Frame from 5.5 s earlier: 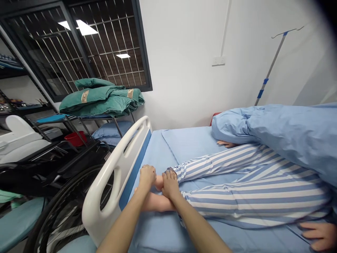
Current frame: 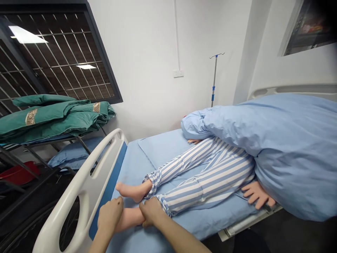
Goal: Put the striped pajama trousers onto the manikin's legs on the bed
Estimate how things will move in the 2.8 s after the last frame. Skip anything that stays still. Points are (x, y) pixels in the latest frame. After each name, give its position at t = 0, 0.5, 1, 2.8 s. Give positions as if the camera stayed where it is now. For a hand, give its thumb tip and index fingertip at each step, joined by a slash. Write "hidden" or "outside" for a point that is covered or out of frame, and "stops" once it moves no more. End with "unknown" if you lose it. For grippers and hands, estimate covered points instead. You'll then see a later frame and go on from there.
left hand: (118, 205)/(121, 205) (120, 208)/(119, 209) (115, 203)/(113, 206) (117, 201)/(117, 201)

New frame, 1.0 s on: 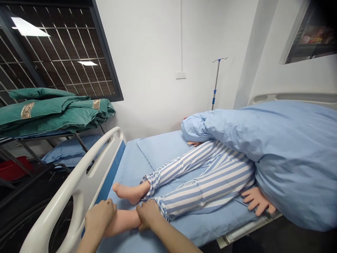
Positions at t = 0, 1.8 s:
left hand: (111, 205)/(109, 209) (113, 203)/(113, 203)

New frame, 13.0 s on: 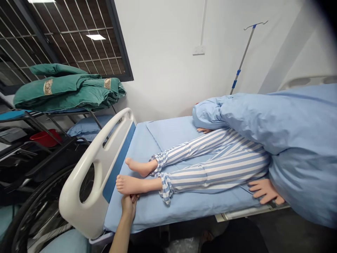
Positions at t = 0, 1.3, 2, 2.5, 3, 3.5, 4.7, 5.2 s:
left hand: (133, 191)/(131, 195) (146, 197)/(147, 202) (168, 195)/(167, 190) (147, 186)/(146, 185) (162, 165)/(160, 157) (154, 169)/(151, 161) (159, 146)/(159, 152) (173, 139)/(176, 144)
right hand: (260, 184)/(241, 188) (259, 178)/(267, 188) (246, 172)/(251, 182) (188, 168)/(182, 167) (187, 165)/(186, 166) (172, 157)/(171, 161) (172, 138)/(176, 143) (175, 137)/(177, 142)

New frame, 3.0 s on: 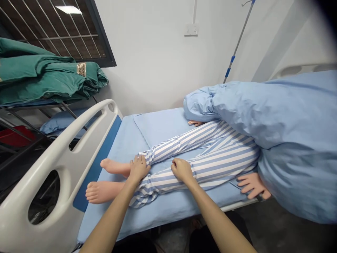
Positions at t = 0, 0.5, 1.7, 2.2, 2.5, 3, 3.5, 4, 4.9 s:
blue and white striped pajama trousers: (211, 164) (208, 165) (207, 165) (207, 162) (203, 166) (206, 163) (202, 166) (201, 166) (205, 167)
left hand: (148, 165)/(145, 155) (138, 170)/(134, 160) (144, 143)/(144, 150) (160, 135)/(163, 140) (161, 135)/(162, 142) (174, 128)/(177, 134) (178, 130)/(178, 134) (187, 129)/(186, 133) (143, 152)/(142, 156)
right hand: (175, 164)/(174, 164) (158, 156)/(157, 160) (159, 134)/(163, 139) (162, 133)/(164, 138) (175, 126)/(179, 131) (180, 124)/(181, 131) (188, 124)/(190, 129) (191, 120)/(192, 126) (187, 125)/(188, 130)

